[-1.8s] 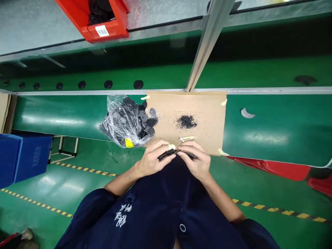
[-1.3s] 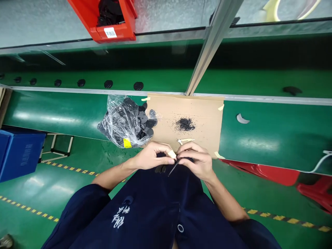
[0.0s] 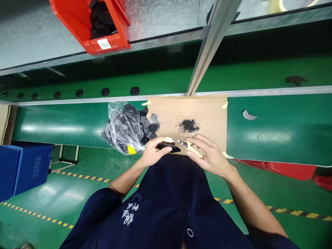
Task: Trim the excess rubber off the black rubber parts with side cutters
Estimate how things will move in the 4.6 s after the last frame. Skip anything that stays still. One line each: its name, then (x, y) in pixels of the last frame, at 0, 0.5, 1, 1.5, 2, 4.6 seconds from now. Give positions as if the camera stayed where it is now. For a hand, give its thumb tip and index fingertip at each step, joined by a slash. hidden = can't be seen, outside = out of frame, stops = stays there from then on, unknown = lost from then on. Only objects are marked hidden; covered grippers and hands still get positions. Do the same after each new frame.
yellow-handled side cutters: (191, 147) (189, 142) (195, 134) (194, 136) (194, 135) (203, 149)
stack of black rubber parts: (168, 147) (169, 138) (177, 134) (177, 131) (173, 135) (179, 130)
left hand: (173, 147)/(173, 142) (174, 140)/(175, 136) (181, 134)/(185, 127) (179, 127)/(178, 124) (171, 134)/(175, 132) (184, 127)/(186, 127)
right hand: (186, 151)/(182, 139) (183, 144)/(180, 134) (190, 133)/(191, 128) (187, 136)/(190, 130) (191, 135)/(184, 128) (202, 144)/(200, 148)

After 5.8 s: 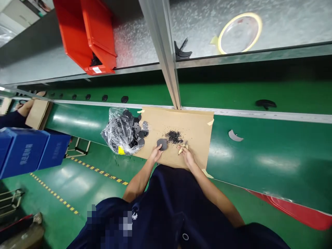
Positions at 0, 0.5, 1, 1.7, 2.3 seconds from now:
yellow-handled side cutters: (183, 148) (192, 137) (193, 131) (188, 125) (198, 133)
stack of black rubber parts: (162, 144) (163, 133) (167, 129) (170, 126) (162, 128)
left hand: (162, 144)/(161, 142) (160, 131)/(160, 131) (165, 127)/(166, 128) (170, 123)/(170, 122) (161, 126)/(161, 127)
right hand: (183, 146)/(183, 147) (190, 135)/(191, 135) (192, 129)/(191, 128) (187, 120)/(185, 120) (193, 133)/(193, 134)

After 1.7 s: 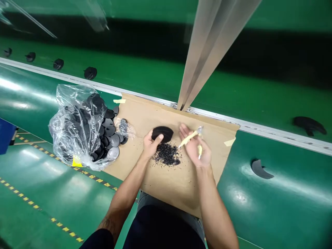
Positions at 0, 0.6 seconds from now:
yellow-handled side cutters: (193, 139) (209, 159)
stack of black rubber parts: (162, 134) (147, 138)
left hand: (164, 131)/(164, 127) (145, 135)/(146, 134)
right hand: (194, 131)/(190, 130) (202, 158)/(199, 156)

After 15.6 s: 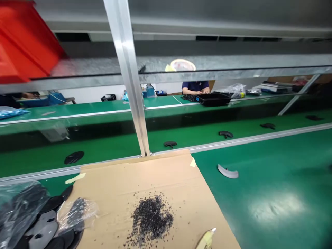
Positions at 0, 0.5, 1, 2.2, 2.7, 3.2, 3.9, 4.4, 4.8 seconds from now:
yellow-handled side cutters: (206, 240) (206, 240) (206, 240) (206, 240) (206, 240) (206, 240) (206, 240) outside outside
stack of black rubber parts: hidden hidden hidden (127, 197) (131, 223) (131, 228) (124, 230) outside outside

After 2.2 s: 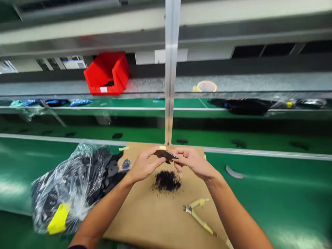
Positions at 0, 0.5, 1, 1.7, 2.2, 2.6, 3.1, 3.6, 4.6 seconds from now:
yellow-handled side cutters: (198, 212) (198, 212) (198, 212) (198, 212) (193, 216) (181, 238) (197, 242) (186, 226) (185, 233)
stack of black rubber parts: (165, 155) (159, 177) (159, 179) (155, 179) (164, 220) (162, 216) (162, 216) (166, 225) (168, 224)
left hand: (166, 157)/(166, 147) (155, 173)/(162, 178) (153, 177)/(160, 179) (156, 182)/(157, 176) (166, 217)/(169, 206) (172, 243)/(172, 243) outside/(174, 238) (171, 243)/(171, 228) (165, 238)/(168, 239)
right hand: (171, 152)/(175, 160) (164, 173)/(163, 176) (164, 181)/(164, 177) (164, 185)/(161, 178) (193, 219)/(189, 206) outside/(193, 229) (202, 218)/(193, 205) (200, 207)/(191, 216) (198, 222)/(191, 231)

